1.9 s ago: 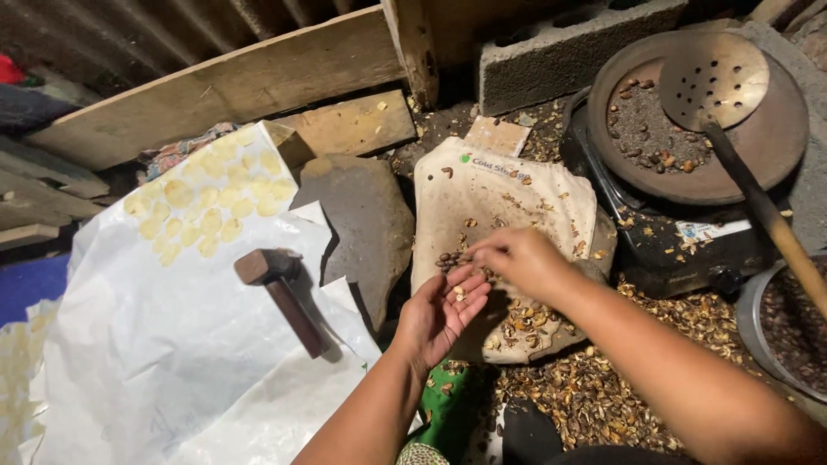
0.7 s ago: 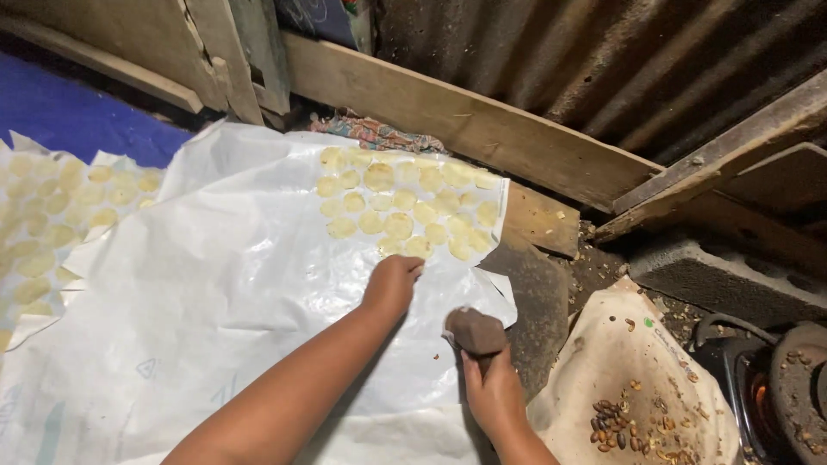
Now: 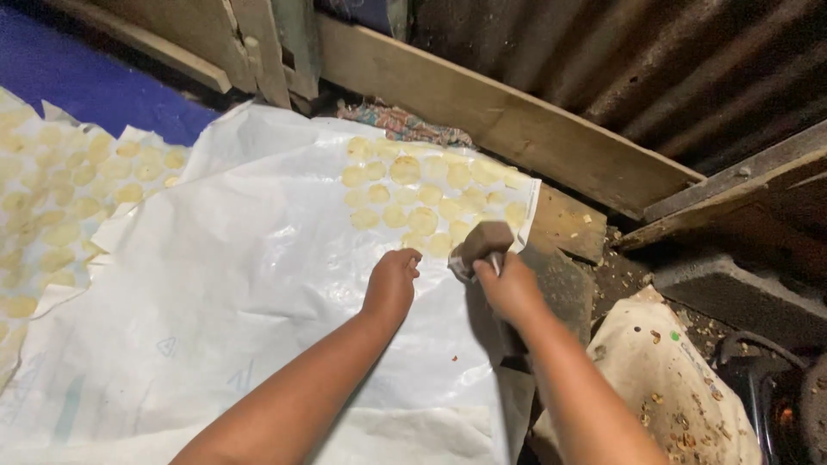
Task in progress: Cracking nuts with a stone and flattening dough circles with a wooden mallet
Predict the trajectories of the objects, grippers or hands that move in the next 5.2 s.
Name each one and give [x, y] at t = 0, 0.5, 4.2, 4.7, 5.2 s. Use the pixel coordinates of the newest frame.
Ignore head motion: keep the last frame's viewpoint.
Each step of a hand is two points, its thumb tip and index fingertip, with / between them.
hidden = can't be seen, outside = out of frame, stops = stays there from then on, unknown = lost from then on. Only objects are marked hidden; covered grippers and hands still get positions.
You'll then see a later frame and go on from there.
wooden-handled mallet: [490, 256] [511, 285] outside stops
right hand: [474, 265]/[498, 266] [501, 297]/[529, 296] outside outside outside

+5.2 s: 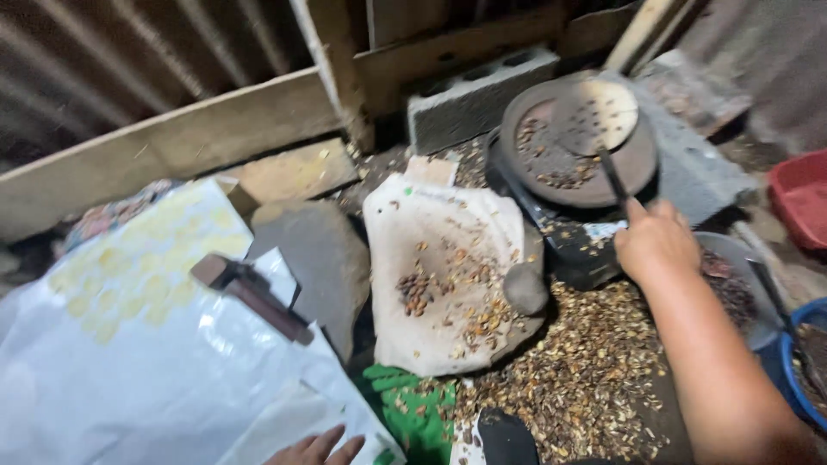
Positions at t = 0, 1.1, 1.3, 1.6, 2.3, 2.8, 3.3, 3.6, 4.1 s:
round grey stone: [523, 289] [508, 272] [486, 285] [474, 257] [472, 280] [447, 267] [453, 281] [430, 272] [438, 278]
perforated metal skimmer with wooden handle: [605, 155] [563, 162] stops
left hand: outside/[357, 441] [440, 290]/[434, 289] [436, 291]/[429, 275] [429, 288]/[428, 274] [436, 285]/[431, 282] [419, 289]/[414, 280] [436, 285]/[426, 281] [414, 289]/[412, 276] [425, 289]/[417, 283]
right hand: [627, 233]/[635, 204] [493, 289]/[497, 261] [488, 299]/[483, 271] [472, 266]/[469, 235] [461, 292]/[471, 270] [445, 279]/[443, 251] [452, 289]/[448, 265] [432, 287]/[429, 257] [435, 289]/[435, 265]

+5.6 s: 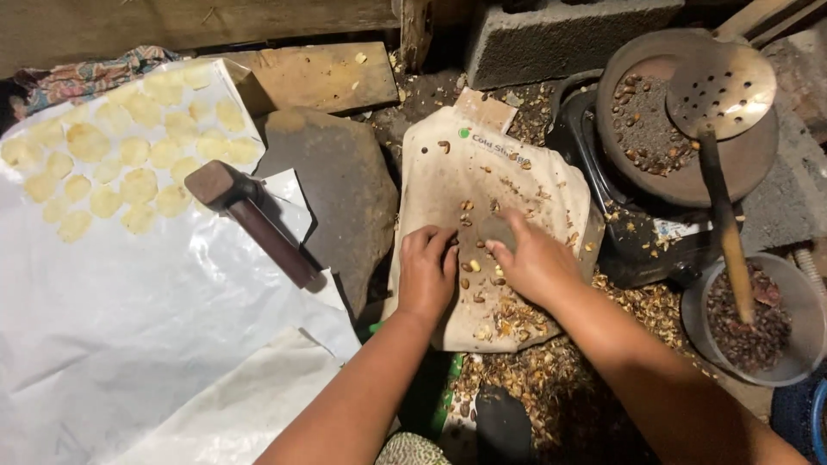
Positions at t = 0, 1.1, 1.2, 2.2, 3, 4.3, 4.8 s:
round grey stone: [500, 236] [493, 254] [495, 232] [481, 243] [520, 246] [475, 237] [486, 247]
left hand: [455, 252]/[456, 234] [470, 249]/[462, 242] [471, 252]/[461, 236] [474, 283]/[431, 235] [463, 250]/[460, 247] [457, 256]/[453, 230] [467, 247]/[460, 241]
right hand: [494, 247]/[497, 216] [495, 261]/[494, 234] [495, 242]/[500, 208] [482, 262]/[476, 231] [520, 262]/[524, 231] [478, 261]/[469, 229] [493, 269]/[487, 237]

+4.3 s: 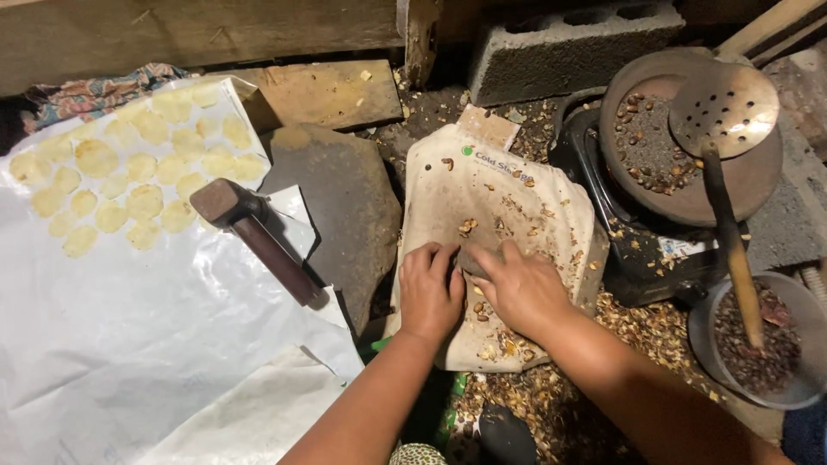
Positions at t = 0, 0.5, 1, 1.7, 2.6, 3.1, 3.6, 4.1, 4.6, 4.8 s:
round grey stone: [478, 257] [490, 266] [490, 244] [539, 228] stops
handful of peeled yellow nuts: [481, 282] [481, 282] [481, 282] [481, 282] [481, 282] [481, 282] [481, 282] [473, 285] [464, 288] hidden
left hand: [460, 274]/[456, 247] [471, 265]/[463, 258] [466, 271]/[465, 259] [433, 269]/[443, 236] [452, 427]/[462, 404] [383, 350]/[374, 322] [439, 329]/[439, 305] [460, 290]/[466, 280] [475, 299]/[468, 285] [475, 314]/[476, 313]
right hand: [481, 280]/[472, 247] [496, 288]/[491, 255] [494, 262]/[498, 228] [531, 258]/[526, 220] [529, 267]/[522, 257] [551, 276]/[545, 271] [504, 281]/[495, 279] [513, 297]/[511, 284] [515, 289]/[508, 275] [545, 303]/[534, 294]

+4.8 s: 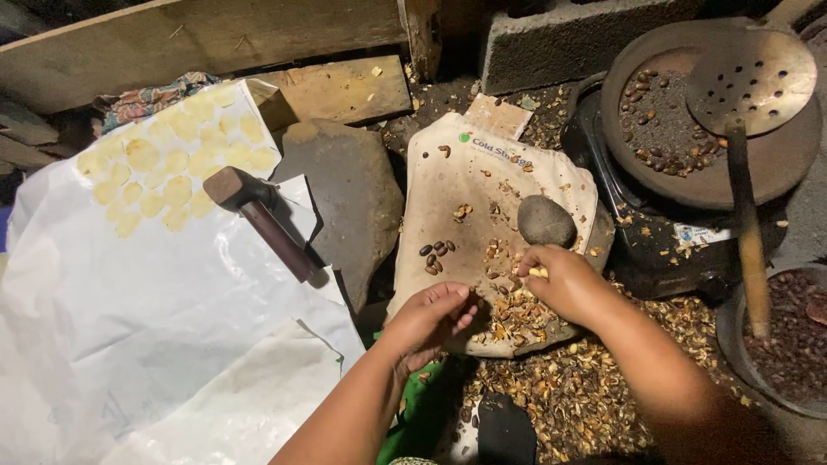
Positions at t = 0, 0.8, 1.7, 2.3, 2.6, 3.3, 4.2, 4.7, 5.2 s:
wooden-handled mallet: [255, 216] [255, 216] [255, 216] [255, 216] [255, 216] [236, 177] [79, 121] [180, 183] [57, 166]
handful of peeled yellow nuts: hidden hidden [484, 318] [457, 303] [415, 271] hidden hidden hidden hidden
left hand: [463, 292]/[466, 292] [468, 331]/[479, 318] [479, 290]/[498, 294] [448, 283]/[476, 263] [412, 247]/[434, 235] [185, 230]/[183, 223] [228, 202]/[221, 202] [175, 233]/[175, 226] [194, 228]/[185, 223]
right hand: [536, 284]/[526, 275] [528, 275]/[528, 275] [532, 266]/[526, 261] [518, 283]/[508, 275] [550, 220]/[542, 211] [242, 199]/[275, 185] [123, 147]/[142, 147] [190, 195]/[223, 194] [101, 191]/[126, 212]

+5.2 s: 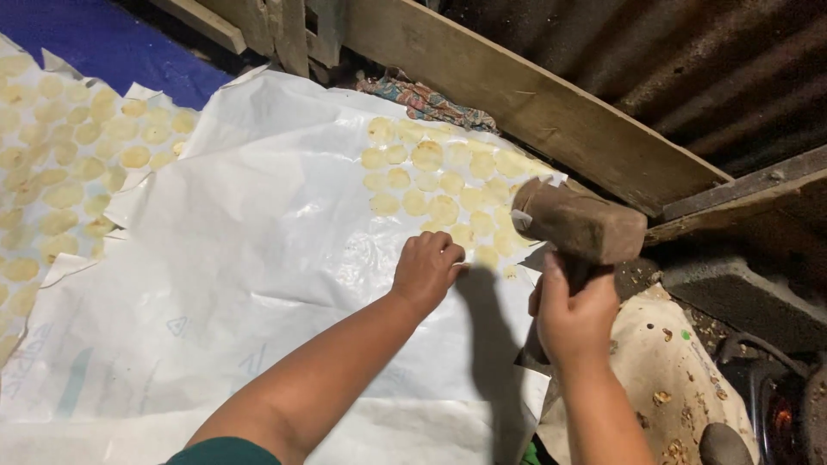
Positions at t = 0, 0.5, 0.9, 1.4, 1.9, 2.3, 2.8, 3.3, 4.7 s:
wooden-handled mallet: [575, 239] [514, 266] [703, 242] [494, 261] [497, 255] [467, 265] [562, 233] [465, 268] [507, 221]
left hand: [459, 267]/[456, 258] [436, 264]/[437, 257] [472, 272]/[473, 248] [429, 269]/[427, 258] [422, 262]/[418, 262] [419, 263]/[419, 257] [434, 262]/[430, 259] [394, 269]/[398, 263] [413, 234]/[410, 230]
right hand: [545, 257]/[547, 286] [495, 282]/[514, 288] [635, 254]/[649, 247] [476, 278]/[498, 284] [484, 265]/[501, 276] [470, 285]/[482, 291] [539, 253]/[550, 255] [451, 287]/[474, 286] [483, 239]/[507, 247]

